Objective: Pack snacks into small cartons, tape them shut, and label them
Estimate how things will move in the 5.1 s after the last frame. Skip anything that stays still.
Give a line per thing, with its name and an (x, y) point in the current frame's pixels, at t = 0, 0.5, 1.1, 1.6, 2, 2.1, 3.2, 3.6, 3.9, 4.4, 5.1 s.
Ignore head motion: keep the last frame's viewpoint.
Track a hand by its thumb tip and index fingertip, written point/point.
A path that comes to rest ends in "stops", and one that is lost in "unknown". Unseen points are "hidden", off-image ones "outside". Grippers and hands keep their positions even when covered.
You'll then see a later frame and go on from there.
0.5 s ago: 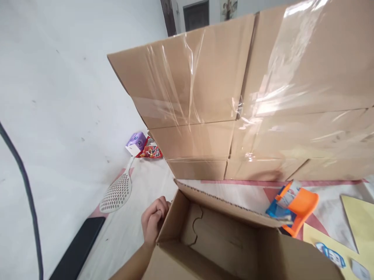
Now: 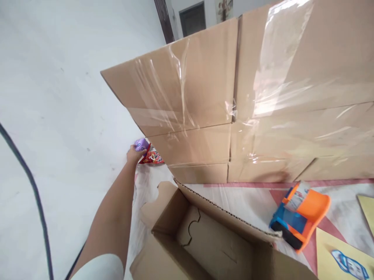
small brown carton: (227, 266) outside outside outside outside outside outside outside outside outside outside
purple snack pack: (141, 145) outside outside hidden hidden hidden hidden hidden hidden hidden hidden
orange and blue tape dispenser: (300, 215) (300, 215) (300, 215) (300, 215) (303, 222) (339, 246) outside (366, 246) (353, 244) stops
yellow sticker sheet: (346, 261) (346, 261) (346, 261) (346, 261) (346, 261) (346, 261) (346, 261) (346, 261) (346, 261) (346, 261) (364, 272)
left hand: (146, 146)/(141, 145) outside/(114, 227) outside outside outside outside unknown

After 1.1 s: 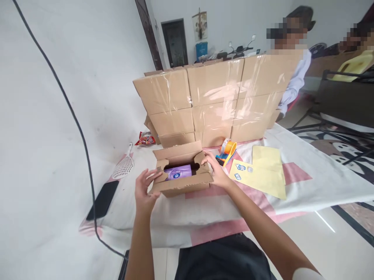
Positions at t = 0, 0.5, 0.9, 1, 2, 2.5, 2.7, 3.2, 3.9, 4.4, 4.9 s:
small brown carton: (181, 173) (186, 175) (191, 172) (194, 173) (187, 175) (187, 175) (187, 175) (191, 176) (191, 172) (186, 172) (186, 172)
orange and blue tape dispenser: (227, 151) (227, 151) (225, 152) (231, 151) (247, 160) (240, 151) stops
yellow sticker sheet: (258, 178) (258, 178) (258, 178) (258, 178) (258, 178) (258, 178) (258, 178) (258, 178) (251, 173) (249, 175) (259, 177)
clear tape strip: hidden hidden hidden hidden hidden (226, 185) (226, 185) (186, 161) (196, 161) (202, 161) (202, 161)
left hand: (162, 189)/(149, 167) (182, 184)/(178, 170) (194, 178)/(186, 164) (202, 176)/(195, 163) (256, 184)/(240, 183) (232, 184)/(220, 185) (229, 187)/(217, 188) (187, 174)/(178, 156) (206, 177)/(202, 161) (238, 198)/(246, 194) (246, 194)/(246, 191)
right hand: (197, 177)/(199, 162) (206, 182)/(205, 159) (227, 149)/(229, 154) (233, 152)/(234, 157) (266, 146)/(269, 161) (239, 158)/(241, 157) (230, 186)/(232, 189) (188, 154)/(189, 158) (255, 176)/(253, 165) (247, 169)/(248, 170) (248, 191)/(248, 199)

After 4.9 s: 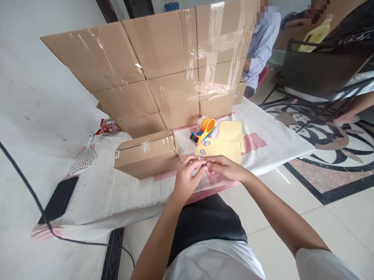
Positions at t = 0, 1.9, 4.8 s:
small brown carton: (146, 155) (303, 125) hidden
left hand: (204, 167)/(205, 164) (148, 173)/(152, 162) (117, 126)/(109, 123)
right hand: (206, 164)/(207, 172) (285, 141)/(350, 133) unknown

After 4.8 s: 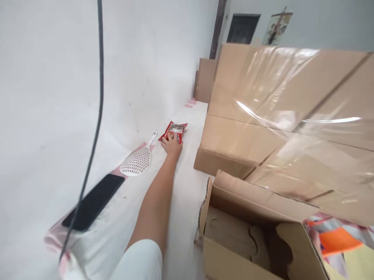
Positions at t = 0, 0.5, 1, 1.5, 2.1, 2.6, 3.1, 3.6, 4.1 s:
small brown carton: (257, 237) (257, 237) (243, 234) (241, 241) (242, 240) (250, 261) (251, 238) (247, 230) (245, 227)
red snack bag: (174, 131) (171, 93) (274, 232) (248, 243) stops
left hand: (183, 140)/(177, 132) (150, 102)/(155, 100) (259, 226)/(252, 218) (193, 240)/(193, 199) (210, 272)/(214, 224) (216, 260)/(222, 230) outside/(205, 213) (214, 257)/(215, 233) (206, 249)/(212, 231)

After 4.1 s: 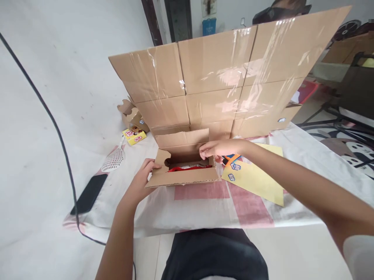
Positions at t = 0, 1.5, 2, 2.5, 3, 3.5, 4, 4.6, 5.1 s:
small brown carton: (184, 162) (193, 170) (191, 178) (193, 173) (193, 171) (197, 172) (195, 176) (188, 185) (188, 185)
orange and blue tape dispenser: (230, 159) (230, 159) (230, 159) (230, 159) (230, 159) (230, 159) (247, 155) (303, 257) (263, 227)
left hand: (159, 179)/(160, 169) (165, 189)/(169, 174) (166, 190)/(169, 177) (169, 188)/(168, 173) (165, 165)/(160, 159) (181, 170)/(184, 160) (199, 181)/(190, 164) (249, 221)/(247, 221) (234, 227)/(227, 209)
right hand: (203, 157)/(207, 160) (207, 173)/(218, 172) (217, 164)/(211, 166) unknown

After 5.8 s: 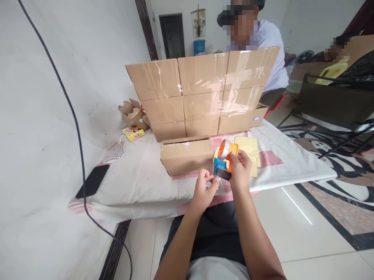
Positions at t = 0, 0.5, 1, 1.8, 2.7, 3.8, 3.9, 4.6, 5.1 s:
orange and blue tape dispenser: (225, 159) (228, 158) (228, 158) (227, 165) (222, 141) stops
yellow sticker sheet: (250, 165) (250, 165) (250, 165) (250, 165) (250, 165) (250, 165) (250, 165) (235, 161) (234, 170)
clear tape strip: hidden hidden hidden hidden (201, 175) (179, 144) (174, 144) (191, 144) (191, 144)
left hand: (219, 178)/(208, 179) (225, 179)/(211, 182) (227, 178)/(218, 183) (223, 188)/(219, 190) (200, 178)/(192, 182) (183, 158)/(184, 148) (184, 159)/(185, 150) (186, 160)/(188, 149) (187, 159)/(187, 147)
right hand: (231, 152)/(230, 151) (234, 150)/(232, 151) (232, 148)/(231, 150) (234, 154)/(235, 159) (202, 170)/(202, 173) (184, 143)/(184, 145) (183, 144)/(183, 141) (245, 159)/(244, 154) (235, 164)/(235, 165)

